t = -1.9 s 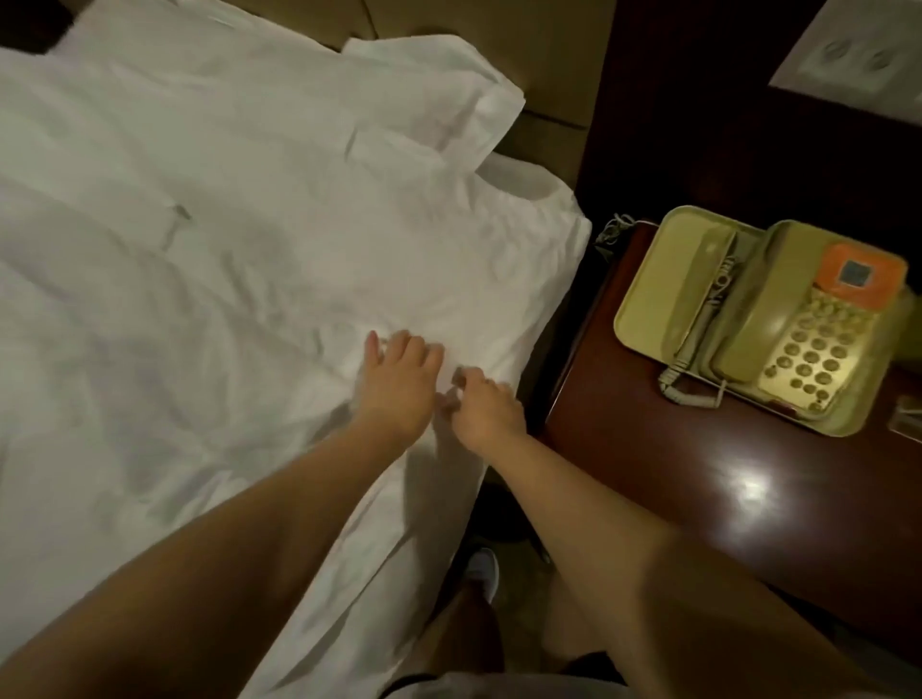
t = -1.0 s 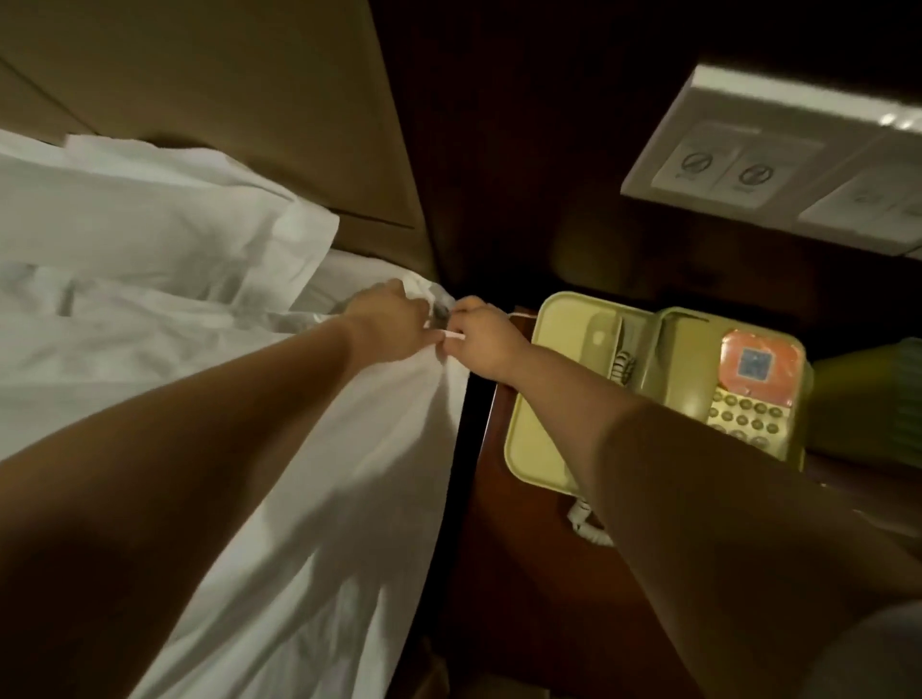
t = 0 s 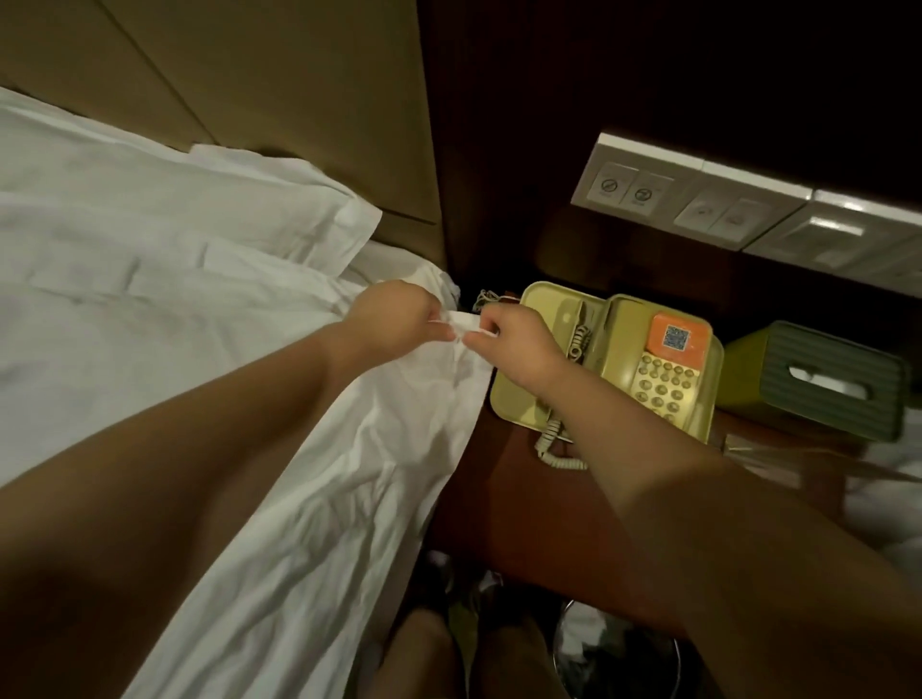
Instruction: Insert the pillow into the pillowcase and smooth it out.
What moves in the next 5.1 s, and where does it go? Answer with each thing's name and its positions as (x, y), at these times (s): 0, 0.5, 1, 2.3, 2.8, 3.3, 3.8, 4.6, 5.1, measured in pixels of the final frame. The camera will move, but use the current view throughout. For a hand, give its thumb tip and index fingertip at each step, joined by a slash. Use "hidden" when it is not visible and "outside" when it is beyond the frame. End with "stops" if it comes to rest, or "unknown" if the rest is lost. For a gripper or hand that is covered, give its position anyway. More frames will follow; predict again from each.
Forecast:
white duvet in its cover: (303, 512) (104, 418) outside outside outside outside outside outside outside
left hand: (457, 325)/(418, 329) (430, 316)/(395, 325) outside (450, 365)/(441, 355) (505, 437)/(486, 445) outside outside outside outside
right hand: (463, 333)/(489, 340) (438, 337)/(484, 326) outside (529, 95)/(541, 167) (536, 289)/(571, 281) (430, 693)/(455, 610) outside outside outside

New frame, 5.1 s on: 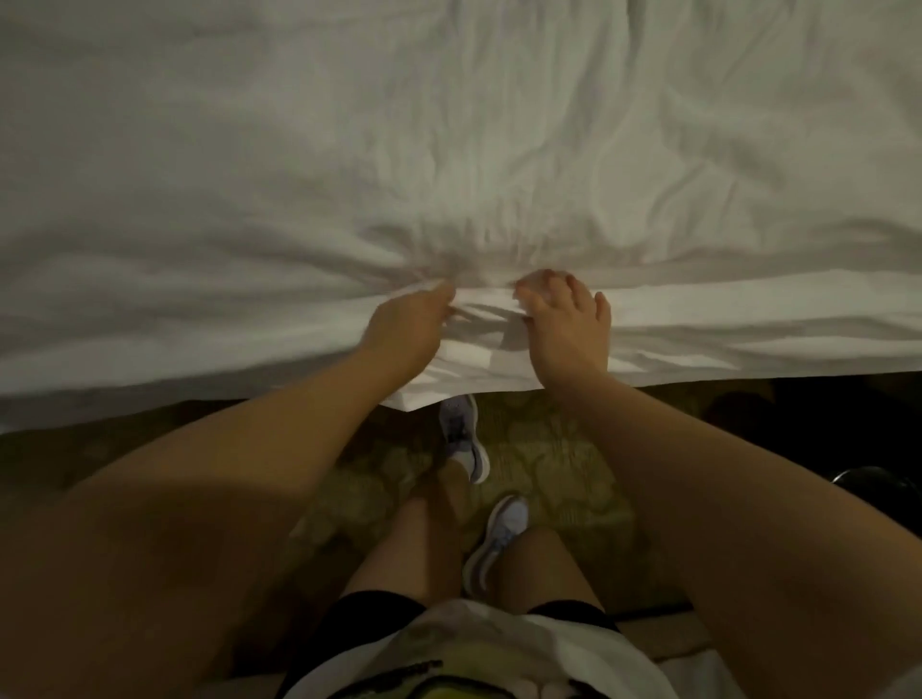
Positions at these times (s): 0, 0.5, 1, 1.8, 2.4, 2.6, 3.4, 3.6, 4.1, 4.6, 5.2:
white duvet in its cover: (461, 173) (459, 206) (351, 278) (169, 283) (144, 315) (147, 337) (141, 320) (179, 319) (414, 317) (496, 294) (628, 292)
left hand: (444, 304)/(446, 304) (399, 379)/(408, 337) (236, 476)/(252, 471) (153, 407)/(147, 375) (161, 387)/(151, 377) (175, 421)/(169, 415) (80, 428)/(82, 428) (159, 418)/(149, 408) (391, 379)/(403, 362) (434, 379)/(442, 363) (602, 379)/(609, 374)
right hand: (530, 316)/(521, 278) (566, 387)/(548, 363) (485, 485)/(486, 445) (259, 385)/(209, 349) (230, 367)/(233, 352) (237, 386)/(239, 389) (179, 403)/(127, 387) (222, 399)/(170, 382) (461, 376)/(436, 356) (514, 384)/(508, 355) (707, 389)/(718, 358)

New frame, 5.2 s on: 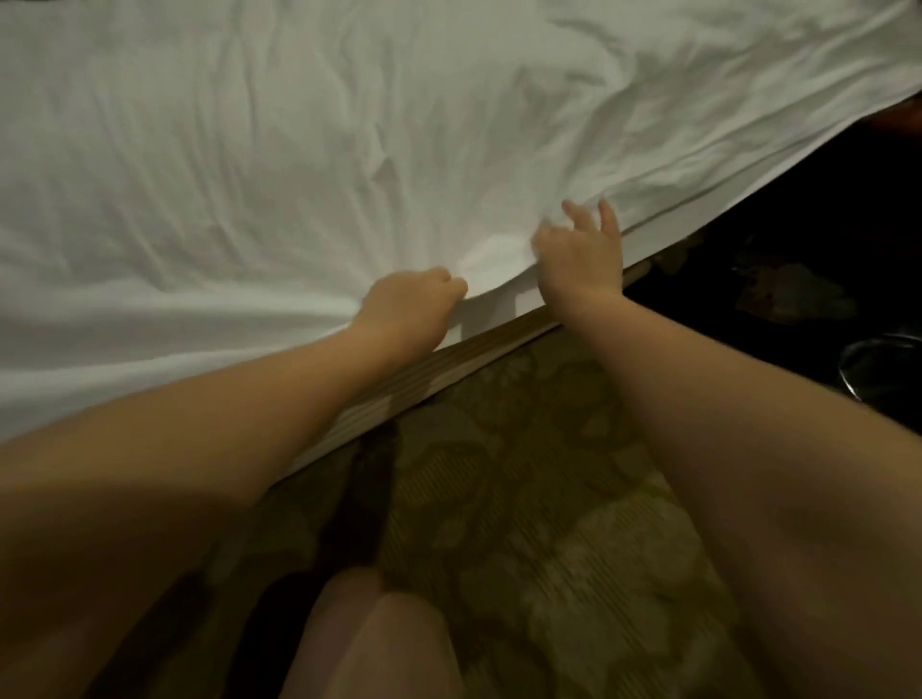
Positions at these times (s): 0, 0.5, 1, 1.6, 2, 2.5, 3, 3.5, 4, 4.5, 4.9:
white duvet in its cover: (360, 144) (405, 131) (503, 91) (493, 99) (414, 248) (414, 248) (414, 248) (414, 248) outside outside outside
left hand: (429, 297)/(440, 296) (522, 307)/(525, 258) (598, 237)/(641, 179) (660, 200)/(665, 174) (653, 26)/outside outside outside outside outside outside outside
right hand: (559, 257)/(544, 227) (592, 294)/(594, 235) (649, 184)/(640, 208) (705, 182)/(752, 148) (716, 9)/outside outside outside outside outside/(880, 17) (848, 8)/(844, 44) outside

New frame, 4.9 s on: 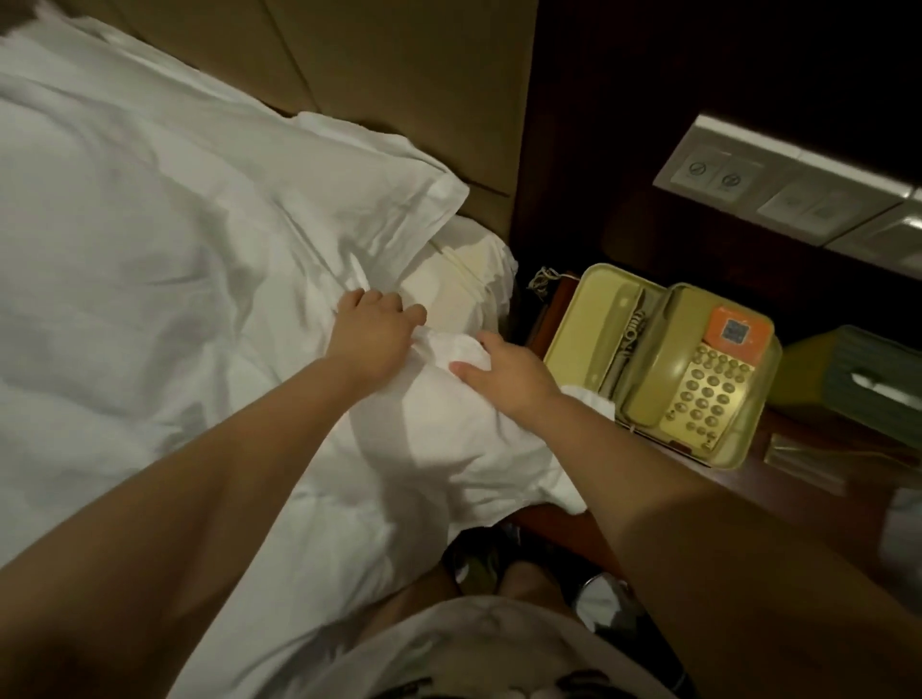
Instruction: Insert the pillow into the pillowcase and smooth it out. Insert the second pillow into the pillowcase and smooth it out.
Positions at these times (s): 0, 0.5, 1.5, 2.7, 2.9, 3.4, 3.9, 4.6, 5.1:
white duvet in its cover: (187, 360) outside outside outside outside outside outside outside outside
left hand: (405, 330)/(415, 310) (315, 486)/(300, 424) outside outside/(32, 624) outside/(26, 564) outside outside outside outside
right hand: (450, 360)/(471, 337) (327, 480)/(347, 482) outside outside/(27, 616) outside/(21, 556) outside outside outside outside

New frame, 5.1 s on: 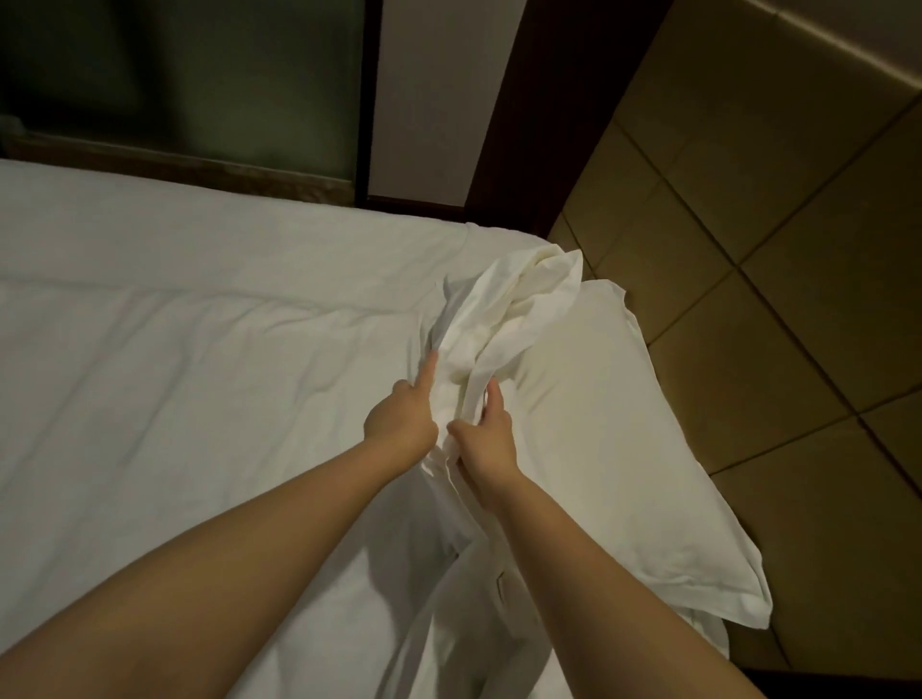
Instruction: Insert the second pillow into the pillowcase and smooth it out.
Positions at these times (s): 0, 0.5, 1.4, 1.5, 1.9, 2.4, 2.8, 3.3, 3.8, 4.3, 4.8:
white duvet in its cover: (230, 440) (284, 382) (181, 440) (194, 434) (220, 394) (273, 326) (271, 311) (214, 304) (161, 349) (165, 338) (186, 324)
left hand: (430, 415)/(428, 349) (491, 348)/(469, 329) (381, 382)/(392, 348) (399, 374)/(392, 345) (412, 325)/(404, 336) (465, 260)/(456, 270) (444, 235)/(439, 248) (391, 209)/(395, 227) (367, 242)/(365, 265) (383, 217)/(383, 236) (407, 200)/(407, 218)
right hand: (446, 428)/(477, 371) (497, 358)/(513, 345) (468, 376)/(467, 342) (468, 382)/(464, 348) (456, 331)/(454, 339) (481, 265)/(489, 269) (512, 229)/(511, 244) (564, 214)/(562, 220) (546, 251)/(544, 258) (433, 272)/(454, 252) (467, 171)/(465, 160)

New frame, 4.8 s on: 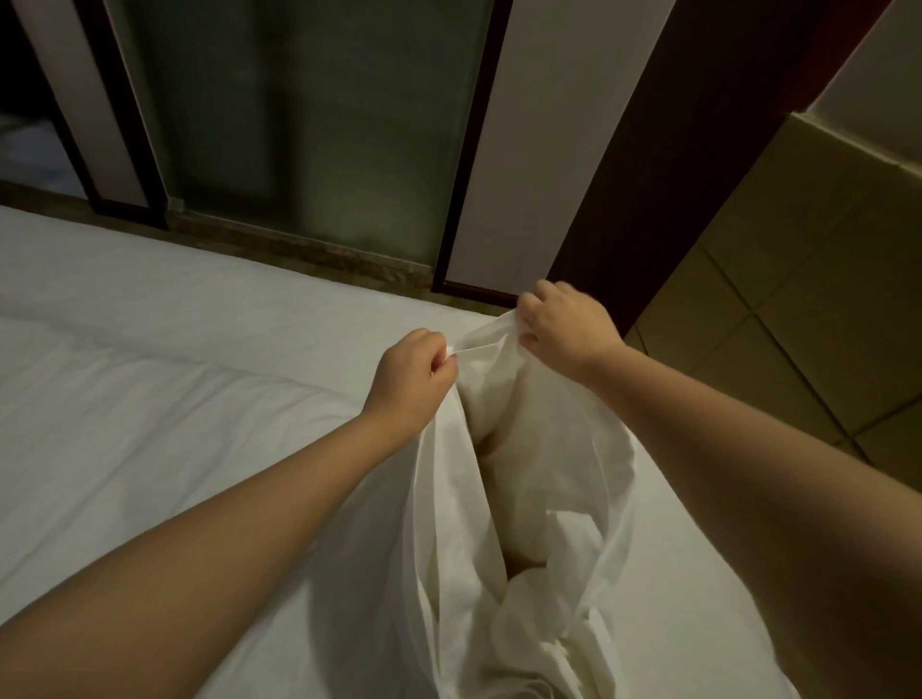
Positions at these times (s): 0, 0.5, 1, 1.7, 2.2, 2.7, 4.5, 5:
white duvet in its cover: (194, 461) (199, 455) (158, 484) (180, 533) (184, 552) (231, 549) (396, 648) (422, 636)
left hand: (445, 346)/(439, 371) (432, 339)/(427, 366) (436, 344)/(429, 375) (540, 425)/(549, 347) (567, 408)/(537, 414) (601, 440)/(590, 454) (598, 411)/(580, 391) unknown
right hand: (515, 318)/(516, 304) (507, 362)/(493, 308) (526, 315)/(528, 308) (594, 235)/(583, 240) (594, 226)/(586, 221) (637, 258)/(636, 242) (557, 662)/(577, 611) (602, 658)/(631, 628)

